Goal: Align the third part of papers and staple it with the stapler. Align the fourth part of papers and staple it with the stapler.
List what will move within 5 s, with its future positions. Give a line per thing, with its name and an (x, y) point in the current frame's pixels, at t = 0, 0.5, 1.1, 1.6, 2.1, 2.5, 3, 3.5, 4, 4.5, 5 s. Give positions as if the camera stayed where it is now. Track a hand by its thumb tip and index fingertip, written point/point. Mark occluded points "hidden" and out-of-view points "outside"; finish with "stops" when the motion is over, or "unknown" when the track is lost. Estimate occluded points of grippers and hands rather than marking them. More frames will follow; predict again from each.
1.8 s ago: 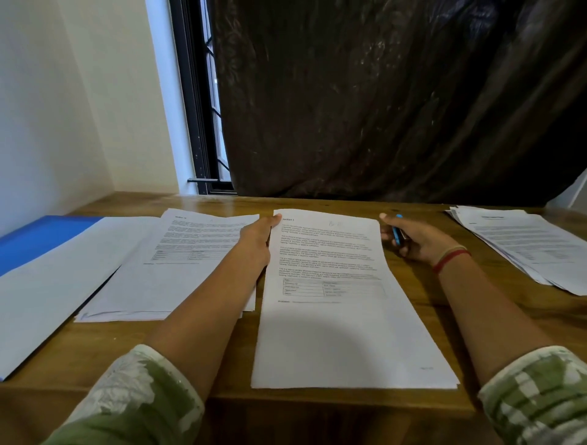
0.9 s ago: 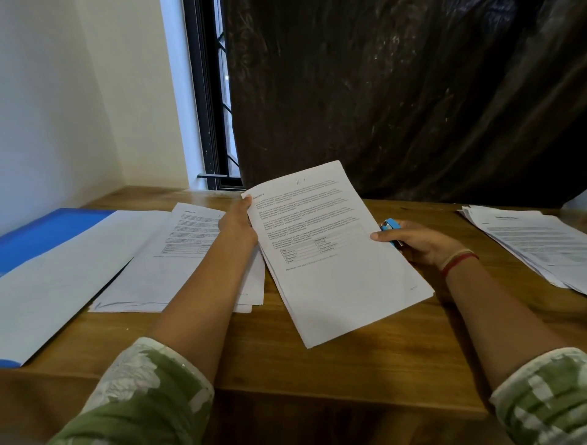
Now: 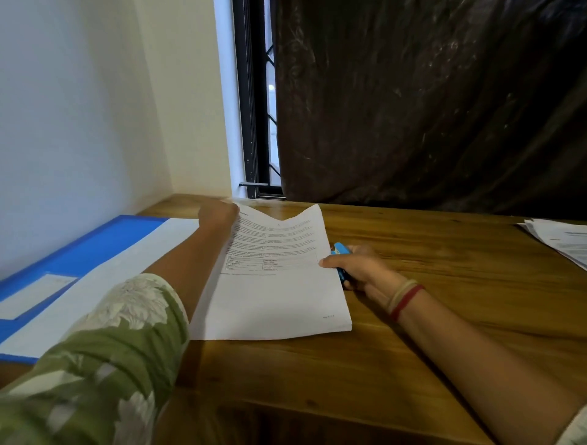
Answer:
stapled set of printed papers: (271, 275) (275, 278) (280, 279) (257, 269) stops
health report paper set: (564, 239) (564, 239) (564, 239) (564, 239) (564, 239) (564, 239) outside outside (440, 271) (446, 278) (466, 276)
small blue stapler: (340, 257) (338, 259) (339, 261) (440, 230) (582, 247) outside outside outside (564, 262) (566, 269) (569, 276)
left hand: (235, 211)/(231, 213) (239, 216)/(239, 224) (237, 224)/(230, 225) (336, 186)/(326, 174) (484, 224)/(475, 215) (545, 224)/(507, 225) (577, 233)/(568, 221) (493, 223)/(494, 213) (373, 223)/(371, 222) (378, 238)/(376, 232) (377, 234)/(373, 226)
right hand: (317, 261)/(329, 249) (316, 267)/(329, 254) (319, 267)/(332, 262) (418, 221)/(423, 228) (569, 249)/(577, 234) outside outside outside (545, 258)/(569, 259) (510, 227)/(528, 226) (468, 237)/(488, 231)

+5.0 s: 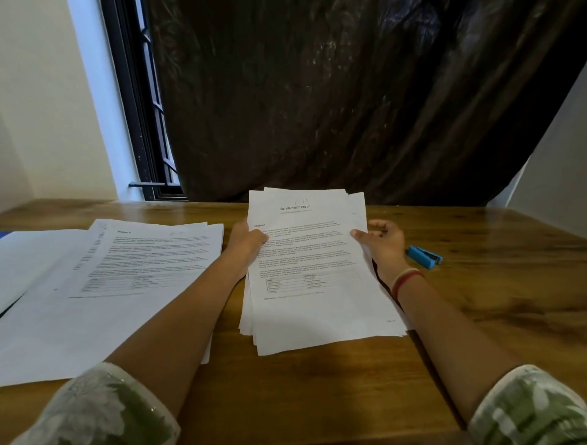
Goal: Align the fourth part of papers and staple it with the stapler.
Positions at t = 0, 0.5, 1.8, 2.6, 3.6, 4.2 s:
health report paper set: (314, 273) (308, 272) (321, 282) (311, 295) (319, 290) (311, 296)
left hand: (268, 232)/(266, 224) (270, 230)/(257, 213) (261, 210)/(267, 222) (264, 221)/(266, 228) (273, 226)/(274, 219) (271, 216)/(270, 222)
right hand: (350, 229)/(367, 222) (347, 235)/(361, 229) (362, 244)/(359, 239) (346, 242)/(359, 223) (370, 211)/(364, 222) (348, 239)/(370, 218)

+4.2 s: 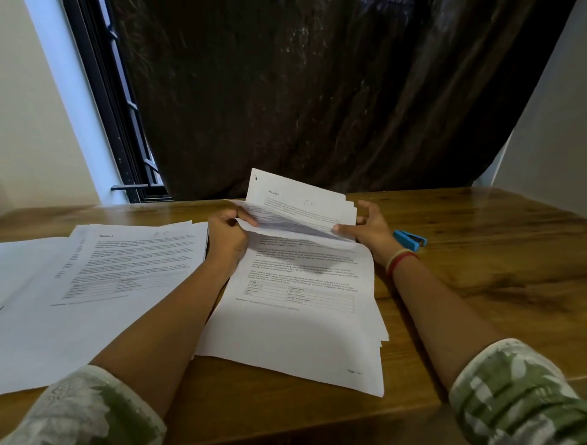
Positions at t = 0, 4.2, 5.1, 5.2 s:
left hand: (253, 210)/(252, 215) (249, 219)/(245, 217) (253, 223)/(251, 218) (252, 226)/(252, 218)
right hand: (332, 228)/(353, 205) (362, 203)/(369, 204) (362, 183)/(351, 182) (365, 176)/(341, 186)

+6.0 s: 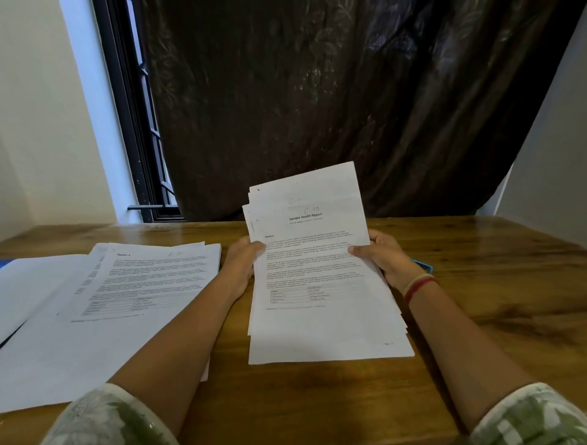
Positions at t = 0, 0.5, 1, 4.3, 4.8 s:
health report paper set: (316, 271) (307, 273) (310, 186) (306, 305) (307, 304)
small blue stapler: (424, 267) (424, 267) (424, 267) hidden (344, 239)
left hand: (267, 247)/(269, 245) (265, 233)/(270, 233) (258, 180)/(250, 168) (243, 257)/(242, 257) (246, 254)/(246, 256)
right hand: (344, 252)/(345, 241) (342, 257)/(336, 242) (342, 195)/(361, 167) (404, 259)/(411, 256) (345, 228)/(338, 230)

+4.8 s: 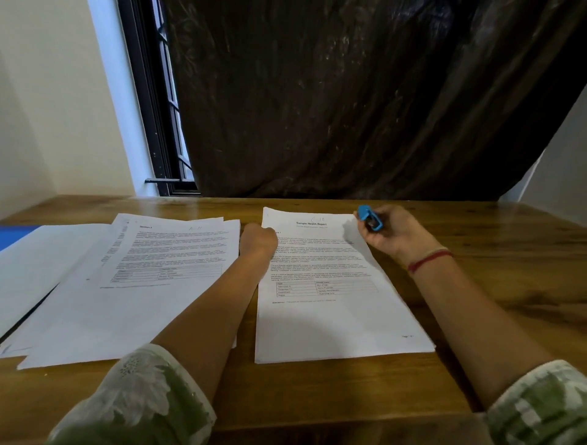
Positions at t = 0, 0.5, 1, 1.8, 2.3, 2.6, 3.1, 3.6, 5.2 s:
health report paper set: (326, 283) (320, 288) (321, 293) (321, 296) (319, 299) (320, 299) (319, 301) (324, 303) (320, 272)
small blue stapler: (370, 218) (303, 196) (275, 200) (276, 208) (272, 205) (267, 205) (263, 204) (266, 205) hidden
left hand: (265, 231)/(265, 232) (271, 230)/(269, 232) (272, 231)/(272, 232) (272, 228)/(274, 232) (272, 228)/(276, 233) (270, 228)/(275, 233) (271, 227)/(273, 232) (272, 215)/(274, 226) (261, 196)/(262, 202)
right hand: (369, 208)/(362, 210) (300, 188)/(311, 185) (270, 191)/(278, 197) (263, 196)/(275, 204) (258, 194)/(272, 205) (261, 190)/(265, 206) (263, 191)/(265, 207) (269, 192)/(268, 206) (411, 220)/(418, 227)

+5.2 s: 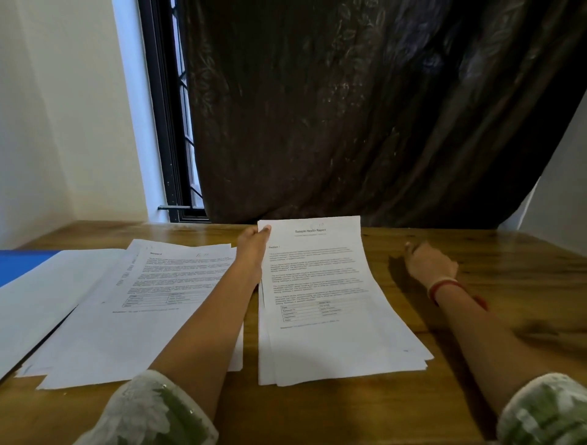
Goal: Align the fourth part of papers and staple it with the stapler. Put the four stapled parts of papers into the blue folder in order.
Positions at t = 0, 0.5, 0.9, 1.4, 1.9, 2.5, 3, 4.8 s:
stapled set of printed papers: (156, 307) (156, 307) (156, 307) (156, 307) (156, 307) (156, 307) (144, 325) (284, 276)
health report paper set: (323, 298) (325, 291) (319, 280) (320, 272) (222, 278) (66, 331) outside hidden
pile of stapled papers: (108, 284) (108, 284) (108, 284) (108, 284) hidden hidden (69, 316) (200, 311)
blue folder with white flap: (41, 294) (41, 294) (41, 294) (41, 294) (41, 294) (41, 294) (41, 294) (74, 325)
right hand: (411, 248)/(418, 255) (393, 251)/(417, 251) (357, 230)/(346, 238) (350, 257)/(332, 253) (250, 256)/(237, 250) (109, 305)/(96, 294) (104, 287)/(101, 292) (128, 261)/(113, 258)

